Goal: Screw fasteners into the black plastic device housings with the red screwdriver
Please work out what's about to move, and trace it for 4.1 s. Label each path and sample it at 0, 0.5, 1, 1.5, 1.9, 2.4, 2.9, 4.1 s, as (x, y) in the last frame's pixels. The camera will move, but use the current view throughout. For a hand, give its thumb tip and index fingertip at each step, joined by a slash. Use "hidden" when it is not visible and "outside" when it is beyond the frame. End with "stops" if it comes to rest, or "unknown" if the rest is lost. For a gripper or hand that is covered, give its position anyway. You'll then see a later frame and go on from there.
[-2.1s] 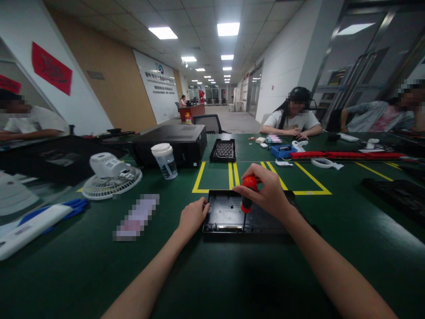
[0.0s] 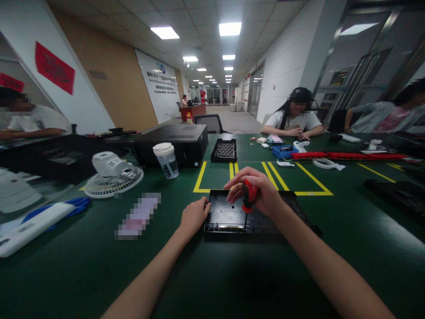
right hand: (247, 179)/(238, 180) (249, 178)/(246, 182) (255, 167)/(245, 178) (254, 173)/(246, 180) (254, 176)/(246, 180) (255, 178)/(252, 179) (254, 179)/(254, 181) (250, 177)/(257, 184)

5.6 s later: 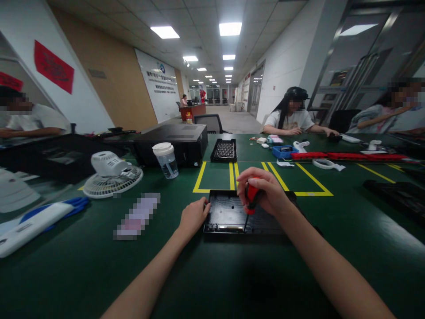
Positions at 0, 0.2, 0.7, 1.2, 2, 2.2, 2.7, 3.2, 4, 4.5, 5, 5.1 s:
right hand: (249, 182)/(241, 181) (249, 177)/(249, 187) (253, 177)/(246, 187) (253, 180)/(247, 185) (256, 180)/(254, 184) (255, 180)/(256, 185) (252, 180)/(261, 187) (251, 178)/(263, 184) (251, 174)/(263, 182) (252, 175)/(246, 181) (249, 175)/(247, 181) (250, 174)/(252, 184)

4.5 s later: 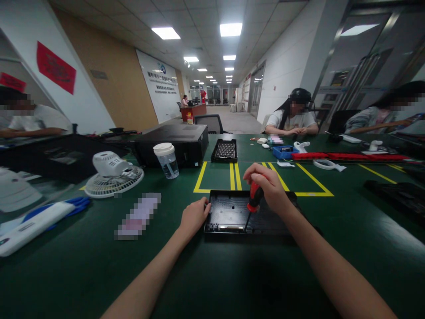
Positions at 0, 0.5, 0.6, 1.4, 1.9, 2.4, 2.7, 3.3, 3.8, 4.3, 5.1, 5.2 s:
right hand: (253, 175)/(247, 181) (250, 175)/(248, 181) (250, 174)/(252, 184) (257, 177)/(252, 188) (256, 179)/(250, 187) (257, 180)/(250, 187) (258, 184)/(250, 188) (258, 184)/(252, 186) (255, 184)/(254, 185) (254, 183)/(257, 184) (249, 181)/(260, 183) (249, 181)/(260, 184)

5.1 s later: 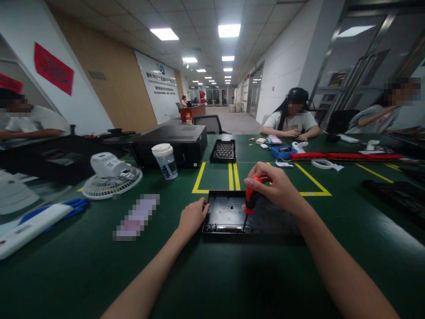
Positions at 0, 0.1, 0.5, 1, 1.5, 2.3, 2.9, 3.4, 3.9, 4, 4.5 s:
right hand: (246, 181)/(257, 183) (246, 181)/(257, 184) (245, 180)/(257, 183) (244, 176)/(257, 181) (247, 175)/(254, 180) (247, 181)/(237, 177) (248, 178)/(249, 189) (254, 177)/(250, 185) (254, 179)/(246, 185) stops

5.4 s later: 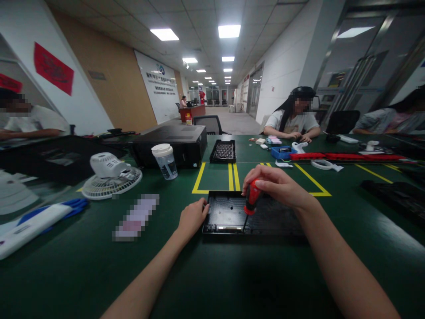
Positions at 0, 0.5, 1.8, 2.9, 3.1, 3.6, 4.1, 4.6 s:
right hand: (257, 184)/(251, 183) (255, 183)/(253, 182) (249, 177)/(259, 180) (248, 177)/(253, 185) (248, 176)/(241, 182) (249, 185)/(238, 187) (248, 182)/(248, 192) (256, 178)/(252, 187)

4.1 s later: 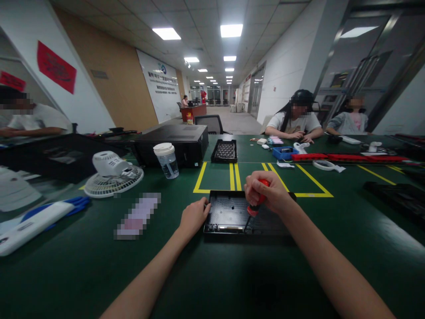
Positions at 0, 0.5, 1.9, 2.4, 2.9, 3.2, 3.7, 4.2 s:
right hand: (251, 182)/(251, 192) (259, 178)/(256, 187) (257, 182)/(253, 187) (257, 185)/(253, 187) (256, 186)/(255, 186) (253, 187)/(256, 186) (253, 185)/(257, 184) (251, 181)/(257, 182)

